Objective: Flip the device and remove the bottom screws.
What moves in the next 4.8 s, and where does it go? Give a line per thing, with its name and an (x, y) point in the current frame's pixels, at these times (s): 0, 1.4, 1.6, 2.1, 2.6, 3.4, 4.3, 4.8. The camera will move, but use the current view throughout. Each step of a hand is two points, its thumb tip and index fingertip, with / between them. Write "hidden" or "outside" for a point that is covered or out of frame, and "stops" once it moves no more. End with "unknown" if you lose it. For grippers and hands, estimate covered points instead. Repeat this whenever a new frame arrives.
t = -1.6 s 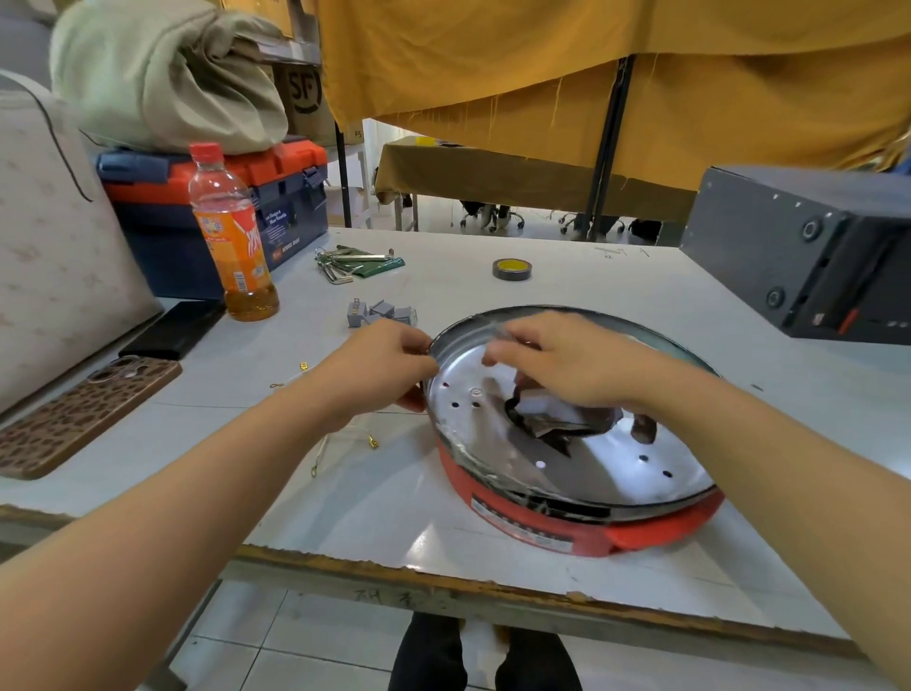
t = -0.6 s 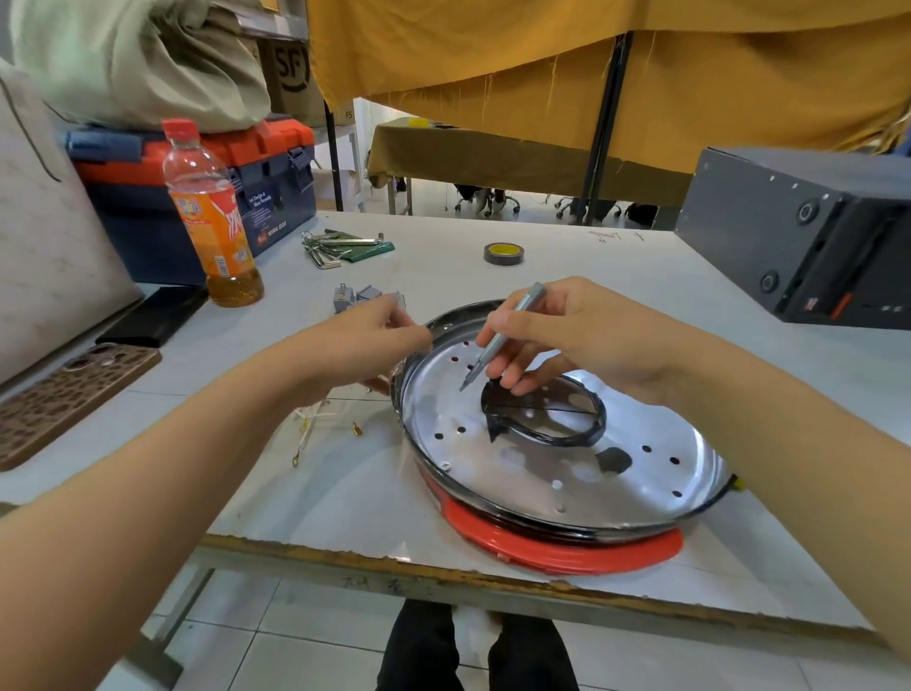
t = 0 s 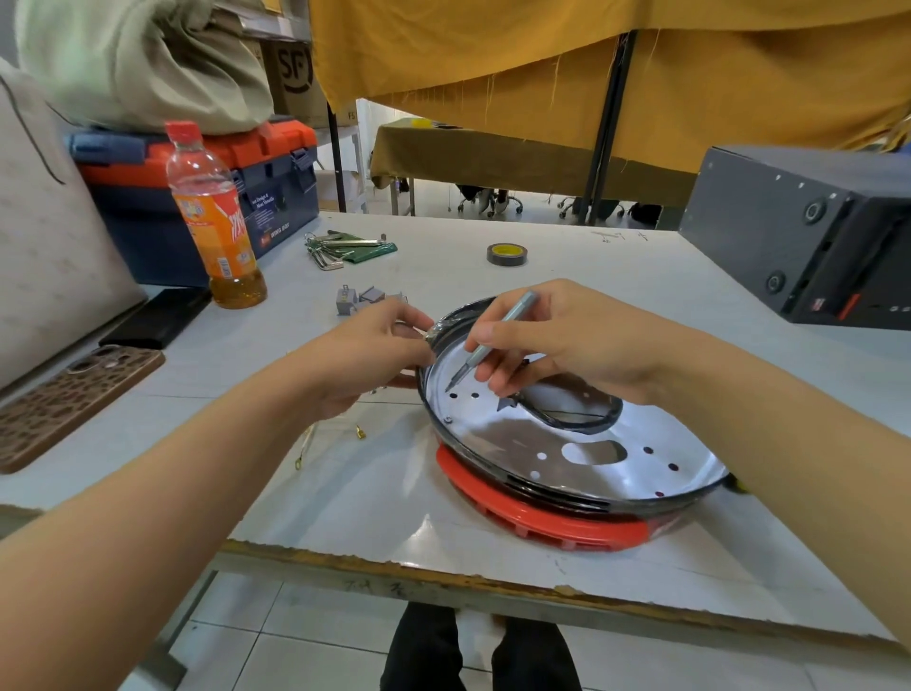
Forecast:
slim silver screwdriver: (491, 342) (460, 339) (451, 335) (450, 337) (446, 335) (450, 337) stops
small metal screw: (448, 419) (439, 399) stops
left hand: (433, 352)/(436, 328) (443, 333)/(461, 320) (441, 328)/(460, 323) (444, 325)/(462, 330) (441, 323)/(460, 330) (444, 329)/(462, 336) stops
right hand: (470, 330)/(468, 353) (434, 333)/(455, 345) (423, 333)/(441, 339) (427, 334)/(445, 347) (432, 338)/(440, 346) (423, 310)/(438, 359) (423, 314)/(442, 357) (436, 329)/(446, 354)

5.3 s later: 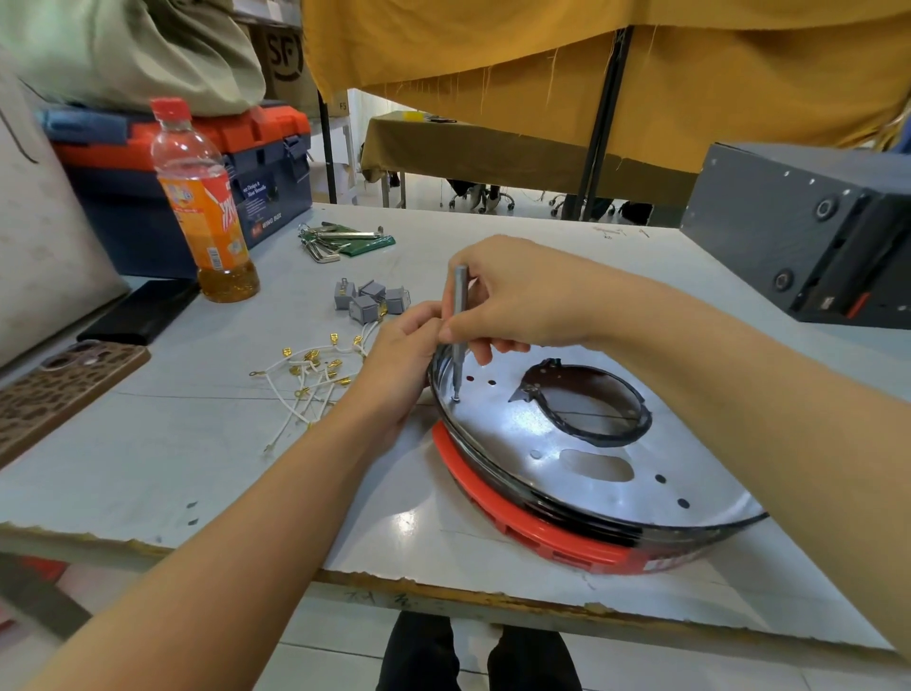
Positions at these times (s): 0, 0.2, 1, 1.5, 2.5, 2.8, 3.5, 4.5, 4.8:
left hand: (460, 324)/(473, 335) (455, 331)/(475, 332) (464, 312)/(489, 311) (456, 321)/(483, 321) (456, 320)/(482, 318) (454, 320)/(475, 314) (456, 319)/(484, 317) stops
right hand: (447, 325)/(457, 329) (448, 338)/(460, 329) (439, 308)/(433, 310) (421, 305)/(436, 304) (429, 325)/(439, 315) (438, 310)/(422, 294) (430, 311)/(442, 303) (432, 316)/(424, 312) (432, 335)/(423, 322)

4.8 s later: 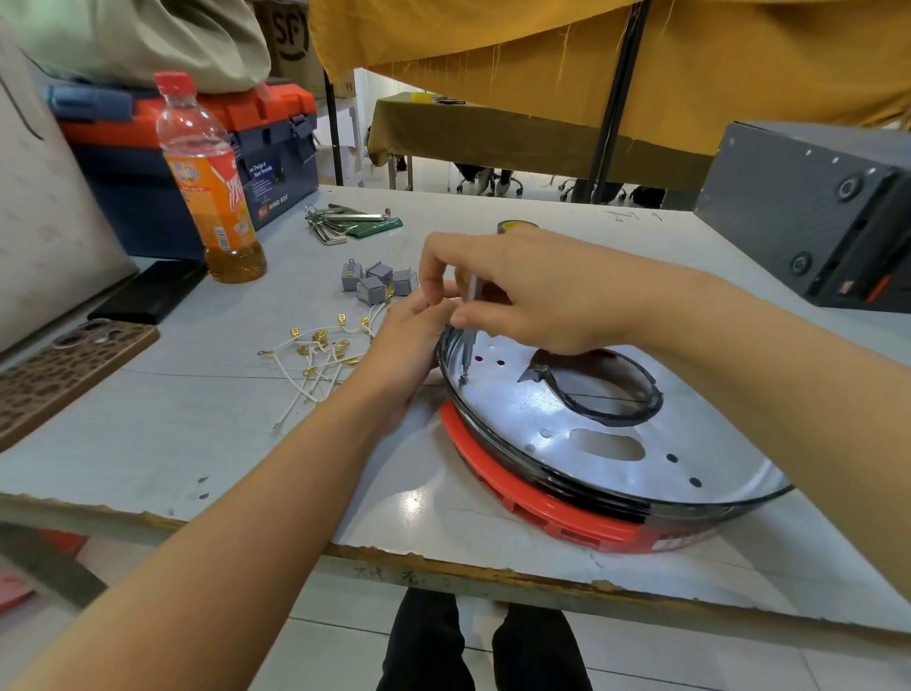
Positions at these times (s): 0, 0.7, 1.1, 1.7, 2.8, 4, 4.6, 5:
slim silver screwdriver: (470, 321) (472, 319) (476, 322) (479, 322) (478, 319) (496, 317) (506, 321) (512, 322)
left hand: (470, 299)/(496, 301) (469, 302)/(496, 296) (467, 298)/(492, 296) (463, 298)/(487, 293) (462, 301)/(486, 294) (472, 343)/(480, 352) (470, 355)/(473, 366) (473, 360)/(478, 364)
right hand: (441, 313)/(431, 299) (444, 311)/(431, 298) (443, 291)/(447, 288) (440, 294)/(465, 294) (456, 310)/(447, 303) (476, 301)/(480, 306) (493, 307)/(484, 304) (487, 299)/(500, 312)

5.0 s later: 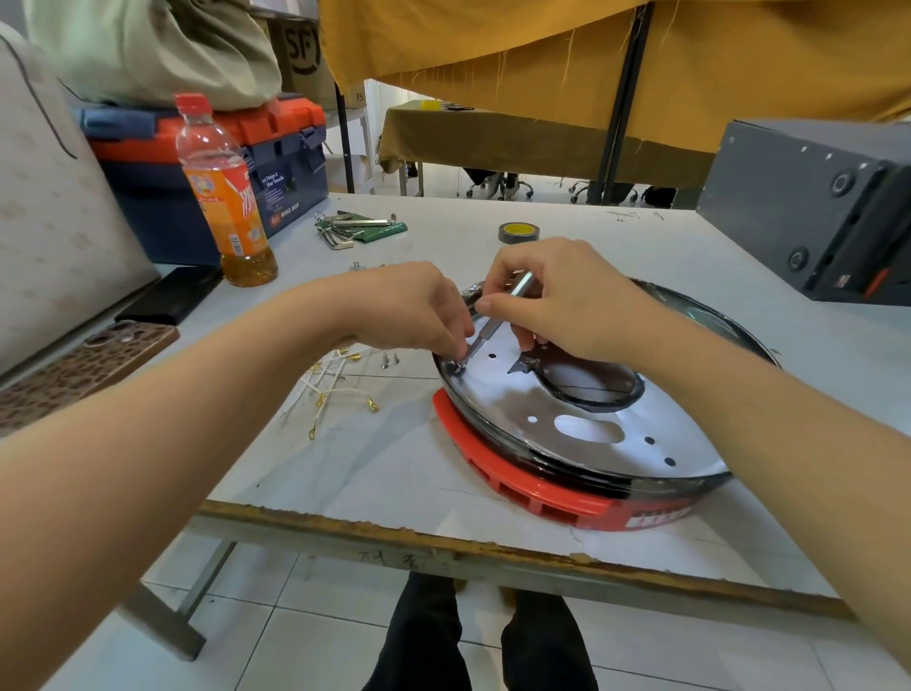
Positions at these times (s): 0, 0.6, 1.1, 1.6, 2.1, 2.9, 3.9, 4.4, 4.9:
round metal plate with black rim: (591, 385) (591, 385) (591, 385) (591, 385) (591, 385) (591, 385) (584, 376) (665, 393) (610, 368)
slim silver screwdriver: (497, 316) (495, 313) (494, 312) (497, 314) (513, 274) (560, 286) (644, 262) (853, 262) (759, 383)
small metal screw: (458, 366) (461, 365) (461, 366) (465, 364) (469, 325) hidden hidden hidden hidden
left hand: (464, 353)/(468, 356) (466, 361)/(467, 361) (463, 360)/(464, 363) (465, 364)/(466, 361) (475, 323)/(470, 325) (389, 355)/(395, 353) (527, 337)/(524, 298) (748, 469)/(707, 408) (667, 432)/(625, 388)
right hand: (474, 295)/(485, 307) (487, 309)/(471, 299) (476, 299)/(472, 293) (490, 311)/(485, 309) (492, 262)/(510, 218) (527, 243)/(526, 238) (676, 270)/(670, 255) (910, 297)/(881, 295) (798, 381)/(789, 399)

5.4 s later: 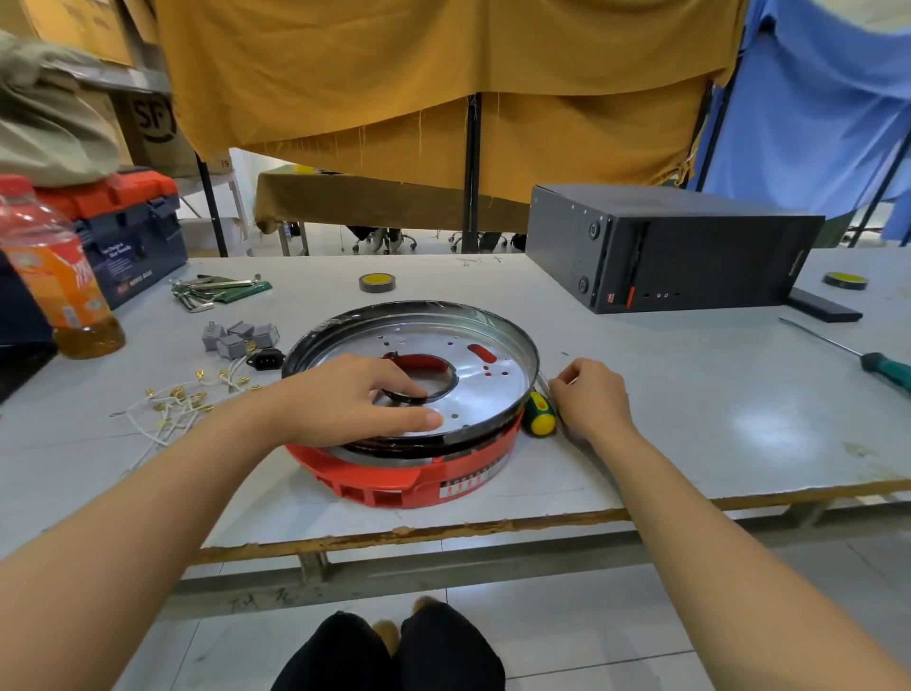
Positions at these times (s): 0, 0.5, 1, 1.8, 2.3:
round metal plate with black rim: (414, 376) (414, 378) (424, 292) (404, 303) (409, 301)
slim silver screwdriver: (551, 396) (525, 375) (499, 354) stops
left hand: (439, 410)/(434, 392) (313, 362)/(306, 326) (301, 283)/(307, 283) (350, 306)/(351, 301) (350, 296)/(362, 304)
right hand: (558, 375)/(558, 389) (523, 355)/(531, 371) (521, 303)/(511, 315) (472, 304)/(471, 318) (469, 306)/(471, 316)

